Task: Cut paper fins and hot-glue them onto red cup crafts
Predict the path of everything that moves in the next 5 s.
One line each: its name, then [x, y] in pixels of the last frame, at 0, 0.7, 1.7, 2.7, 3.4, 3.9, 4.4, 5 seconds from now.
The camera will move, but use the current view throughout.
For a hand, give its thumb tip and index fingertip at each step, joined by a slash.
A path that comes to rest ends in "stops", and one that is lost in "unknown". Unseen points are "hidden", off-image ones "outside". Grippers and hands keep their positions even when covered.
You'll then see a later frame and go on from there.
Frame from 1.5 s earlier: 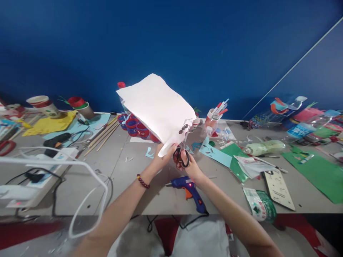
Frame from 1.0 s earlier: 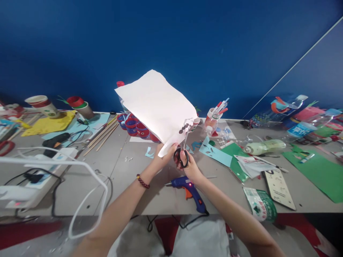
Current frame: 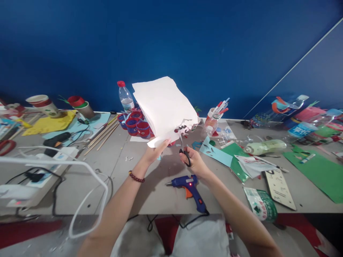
large pale pink paper sheet: [165, 108] [176, 111] [175, 110] [176, 84] [178, 72] [190, 69] [190, 95] [191, 96]
left hand: [172, 139]/[173, 144] [170, 136]/[169, 137] [168, 136]/[168, 136] [167, 136]/[167, 140] [167, 135]/[168, 136] [167, 136]/[168, 136] [166, 135]/[167, 136] [169, 136]/[168, 140]
right hand: [179, 153]/[183, 155] [180, 155]/[186, 157] [181, 156]/[188, 157] [179, 155]/[185, 155] [177, 158]/[182, 157] stops

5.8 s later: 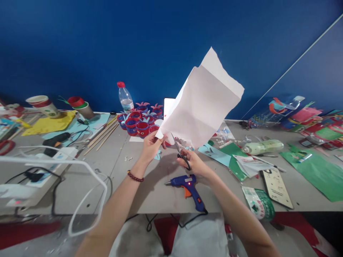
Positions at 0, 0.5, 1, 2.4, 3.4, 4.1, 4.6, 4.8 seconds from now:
black-handled scissors: [180, 153] [181, 154] [184, 158] [187, 158] [188, 153] [192, 151] [189, 150] [187, 152]
large pale pink paper sheet: [203, 102] [217, 109] [210, 129] [210, 138] [206, 134] [190, 148] stops
small pale pink paper fin: hidden hidden hidden hidden hidden [163, 137] [172, 137] [171, 137]
left hand: [166, 135]/[167, 135] [165, 134]/[163, 133] [167, 138]/[166, 140] [172, 143]/[169, 146] [171, 143]/[171, 144] [163, 134]/[169, 136] [173, 140]/[172, 142] [171, 139]/[172, 142]
right hand: [176, 160]/[183, 160] [177, 162]/[185, 160] [180, 166]/[189, 161] [187, 166]/[198, 159] [189, 162]/[198, 152] [188, 160]/[201, 152] [184, 154]/[197, 153] [181, 156]/[193, 155]

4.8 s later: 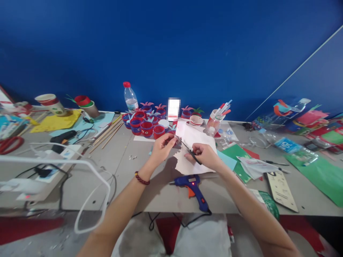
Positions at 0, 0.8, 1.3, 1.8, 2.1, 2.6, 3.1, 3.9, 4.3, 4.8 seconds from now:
black-handled scissors: [191, 152] [191, 153] [214, 140] [205, 122] [198, 124] [212, 112] [214, 97] [218, 78] [217, 75] [208, 94]
large pale pink paper sheet: [195, 148] [195, 148] [197, 151] [199, 152] [199, 155] [205, 142] [215, 117] [227, 85] [225, 84] [205, 104]
left hand: [176, 139]/[177, 141] [179, 141]/[179, 144] [178, 140]/[179, 144] [177, 142]/[177, 147] [176, 142]/[176, 147] [172, 137]/[173, 142] [170, 135]/[172, 138] [173, 140]/[174, 145] stops
right hand: [185, 156]/[198, 155] [183, 158]/[196, 156] [202, 144]/[209, 146] [199, 133]/[202, 125] [196, 133]/[196, 126] [207, 123]/[210, 113] unknown

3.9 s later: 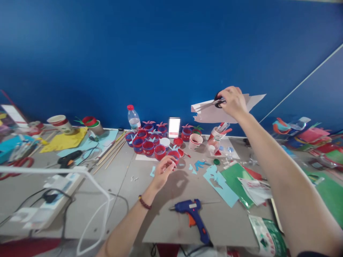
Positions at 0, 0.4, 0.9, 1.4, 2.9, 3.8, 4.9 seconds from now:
black-handled scissors: [215, 102] [215, 100] [208, 114] [210, 141] [191, 167] [184, 177] [184, 177]
large pale pink paper sheet: [225, 109] [223, 108] [205, 123] [204, 127] stops
left hand: [174, 164]/[175, 169] [174, 164]/[176, 169] [176, 165]/[176, 168] [173, 162]/[174, 164] [180, 167]/[178, 169] [177, 166]/[174, 168] [178, 167]/[174, 168]
right hand: [220, 99]/[217, 97] [221, 96]/[218, 94] [212, 115]/[210, 112] [201, 142]/[207, 138] [182, 171]/[187, 169] [177, 181]/[182, 179] [177, 181]/[185, 183]

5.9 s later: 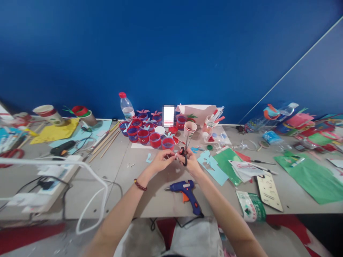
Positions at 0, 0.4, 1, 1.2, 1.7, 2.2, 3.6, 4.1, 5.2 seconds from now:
black-handled scissors: [185, 151] [179, 157] [177, 158] stops
small pale pink paper fin: [176, 155] [172, 151] [171, 151] stops
left hand: [178, 156]/[176, 159] [173, 152]/[171, 156] [172, 152]/[171, 154] [173, 152]/[171, 155] [172, 152]/[170, 155] [171, 152]/[168, 156] stops
right hand: [177, 154]/[181, 153] [172, 160]/[177, 158] [170, 164]/[174, 162] [170, 163]/[175, 162] [170, 163]/[176, 163] [171, 164]/[178, 165] [170, 162]/[175, 165] stops

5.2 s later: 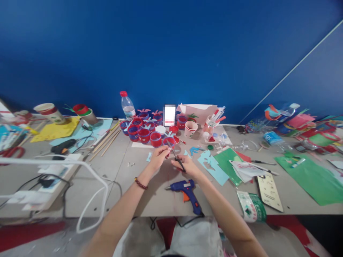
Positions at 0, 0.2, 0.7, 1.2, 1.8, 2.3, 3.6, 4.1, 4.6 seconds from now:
black-handled scissors: [177, 158] [177, 159] [176, 160] [181, 153] [186, 151] stops
small pale pink paper fin: [170, 149] [170, 149] [169, 151] [173, 157] [177, 153] stops
left hand: [171, 150]/[168, 156] [170, 150]/[167, 157] [170, 151]/[166, 158] [172, 158]/[169, 163] [177, 155]/[175, 154] [178, 156]/[179, 154] [178, 155]/[176, 157] stops
right hand: [171, 161]/[174, 164] [169, 162]/[174, 164] [170, 163]/[177, 167] [173, 158]/[175, 158] [177, 154]/[179, 156] [177, 155]/[179, 157] [176, 158]/[178, 156] [177, 156]/[178, 155] [177, 154]/[180, 156]

